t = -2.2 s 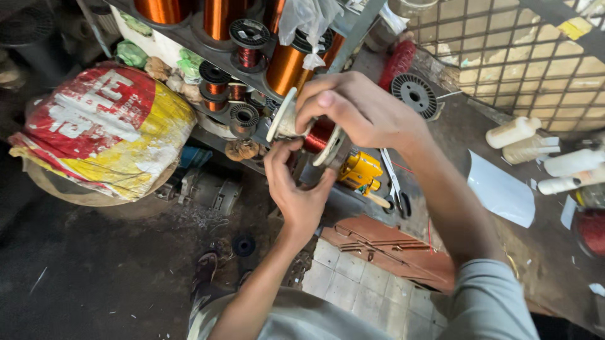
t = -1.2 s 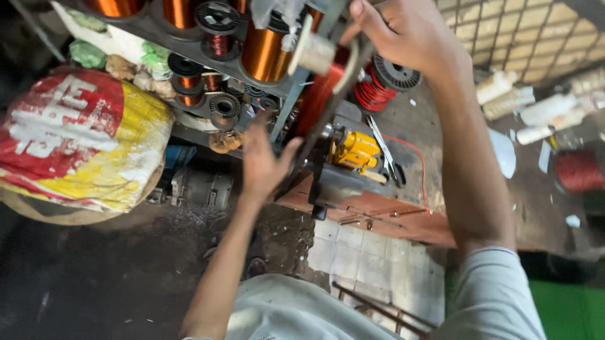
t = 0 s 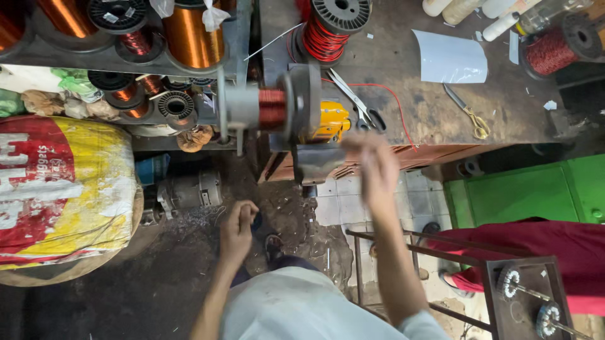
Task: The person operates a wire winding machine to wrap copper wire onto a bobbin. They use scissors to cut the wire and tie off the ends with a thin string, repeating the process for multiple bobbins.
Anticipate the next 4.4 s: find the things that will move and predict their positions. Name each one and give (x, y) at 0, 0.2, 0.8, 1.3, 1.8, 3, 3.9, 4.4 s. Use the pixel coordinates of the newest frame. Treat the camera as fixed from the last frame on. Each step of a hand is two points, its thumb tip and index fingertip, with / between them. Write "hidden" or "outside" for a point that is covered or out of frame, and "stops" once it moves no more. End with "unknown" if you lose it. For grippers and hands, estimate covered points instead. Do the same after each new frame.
two-bobbin winding frame with copper coil: (274, 111) (261, 102) (255, 103) (266, 95) (272, 117) (261, 108) stops
yellow crank handle: (346, 133) (347, 133) (343, 134) (348, 141) (363, 137) (346, 121) (369, 112) (348, 104)
left hand: (250, 209)/(255, 211) (249, 204)/(254, 206) (248, 239)/(253, 239) (247, 232)/(253, 235) (250, 227)/(254, 229) (249, 238)/(253, 241) (250, 237)/(254, 237) (249, 242)/(254, 244)
right hand: (363, 164)/(347, 152) (357, 141)/(360, 132) (347, 147)/(348, 146) (357, 154)/(358, 154) (390, 128)/(396, 99) (345, 125)/(348, 127) (388, 92)/(387, 98) (354, 91)/(351, 92)

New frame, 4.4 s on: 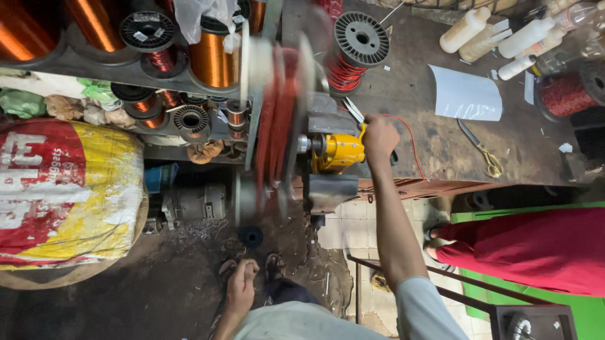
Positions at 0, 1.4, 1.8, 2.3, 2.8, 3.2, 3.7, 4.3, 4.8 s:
two-bobbin winding frame with copper coil: (279, 130) (284, 129) (274, 122) (275, 132) (280, 136) (280, 149) (290, 118) (289, 135) (287, 123)
yellow crank handle: (362, 135) (363, 131) (357, 150) (376, 169) (378, 133) (361, 140) (359, 165) (381, 139) (362, 147)
right hand: (368, 122)/(366, 122) (369, 117)/(369, 116) (361, 162)/(359, 163) (393, 165)/(393, 169) (391, 111)/(391, 115) (362, 130)/(362, 129) (367, 179)/(367, 180) (399, 117)/(399, 123) (358, 137)/(360, 139)

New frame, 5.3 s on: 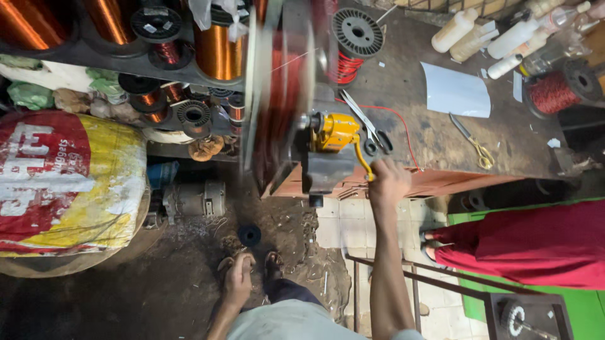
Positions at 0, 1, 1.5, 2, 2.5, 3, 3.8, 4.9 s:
two-bobbin winding frame with copper coil: (285, 102) (280, 127) (284, 105) (277, 138) (283, 130) (277, 134) (276, 140) (277, 144)
yellow crank handle: (362, 159) (359, 142) (370, 155) (368, 121) (355, 147) (375, 148) (358, 140) (353, 150)
left hand: (248, 259)/(251, 259) (250, 259)/(253, 261) (250, 251)/(255, 252) (248, 248)/(253, 252) (248, 256)/(252, 258) (249, 245)/(253, 247) (250, 236)/(253, 236) (256, 215)/(261, 218)
right hand: (374, 166)/(375, 170) (356, 141)/(358, 144) (385, 152)/(385, 157) (376, 103)/(377, 105) (360, 160)/(357, 158) (393, 138)/(392, 142) (359, 127)/(358, 127) (357, 158)/(355, 157)

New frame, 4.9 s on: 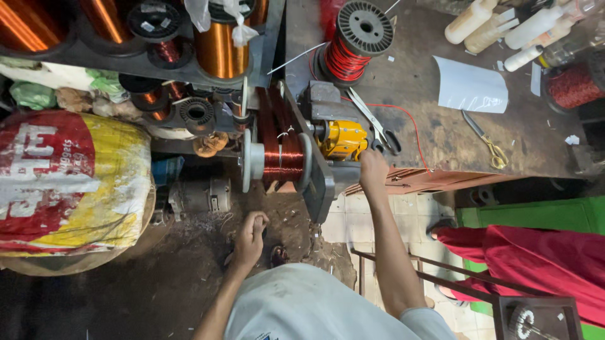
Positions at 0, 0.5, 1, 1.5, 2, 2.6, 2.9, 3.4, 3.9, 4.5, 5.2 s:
two-bobbin winding frame with copper coil: (282, 144) (279, 145) (285, 109) (282, 108) (286, 112) (284, 103) (280, 104) (281, 105) (280, 101) (277, 100) (281, 104)
left hand: (260, 218)/(265, 220) (255, 201)/(261, 203) (260, 120)/(261, 114) (257, 60)/(265, 78) (254, 179)/(261, 177) (246, 197)/(262, 183) (224, 163)/(221, 165) (235, 212)/(242, 207) (257, 141)/(258, 141) (246, 48)/(265, 51) (258, 194)/(264, 196)
right hand: (364, 158)/(362, 156) (285, 183)/(306, 133) (297, 89)/(314, 55) (293, 95)/(310, 59) (301, 96)/(316, 65) (263, 132)/(314, 63) (262, 126)/(317, 64) (262, 128)/(315, 65) (263, 125)/(315, 65) (260, 120)/(320, 58) (258, 133)/(317, 72)

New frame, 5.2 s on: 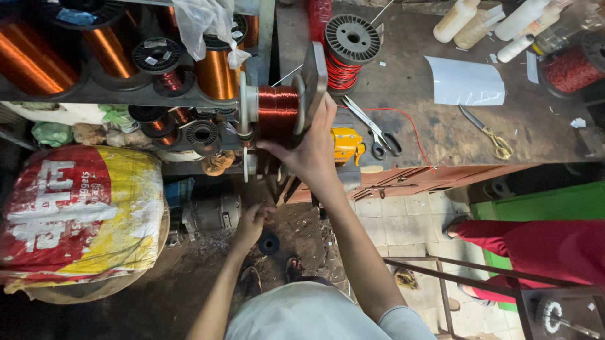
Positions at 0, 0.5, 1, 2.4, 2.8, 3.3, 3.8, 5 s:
two-bobbin winding frame with copper coil: (277, 119) (278, 149) (271, 140) (276, 130) (276, 130) (275, 131) (276, 132) (273, 125)
thin white string: hidden hidden hidden (336, 90) (300, 118) (274, 150) (277, 146) (265, 141)
left hand: (266, 207)/(273, 209) (227, 157)/(243, 160) (253, 183)/(247, 177) (268, 191)/(263, 188) (268, 183)/(261, 179) (275, 172)/(258, 148) (271, 175)/(262, 151) (248, 155)/(253, 146)
right hand: (258, 148)/(307, 86) (303, 186)/(303, 170) (309, 207)/(306, 195) (344, 99)/(337, 90) (310, 122)/(299, 114) (287, 140)/(270, 130) (297, 135)/(285, 124) (289, 141)/(285, 131)

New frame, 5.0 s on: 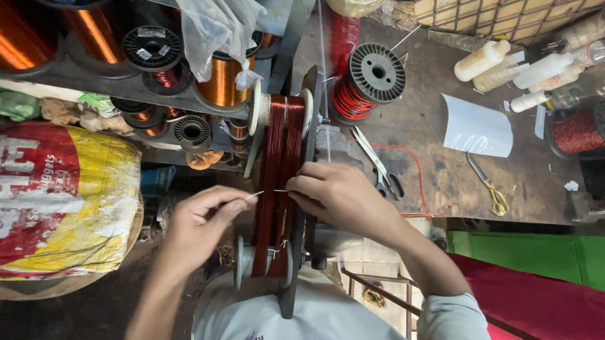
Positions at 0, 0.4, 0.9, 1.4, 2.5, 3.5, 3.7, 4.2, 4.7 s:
thin white string: (268, 192) (276, 185) (268, 193) (268, 194) (272, 196) (276, 202) (269, 198) (277, 197) (274, 187)
left hand: (245, 202)/(252, 192) (277, 196)/(276, 181) (263, 202)/(258, 192) (253, 202)/(253, 193) (263, 221)/(266, 208) (275, 220)/(275, 207) (267, 213)/(267, 201) (269, 199)/(269, 188) (270, 196)/(266, 186)
right hand: (295, 199)/(293, 186) (289, 200)/(283, 184) (280, 201)/(274, 189) (288, 200)/(282, 187) (287, 204)/(275, 180) (282, 201)/(275, 193) (280, 211)/(274, 195) (284, 201)/(283, 195) (283, 194)/(283, 183)

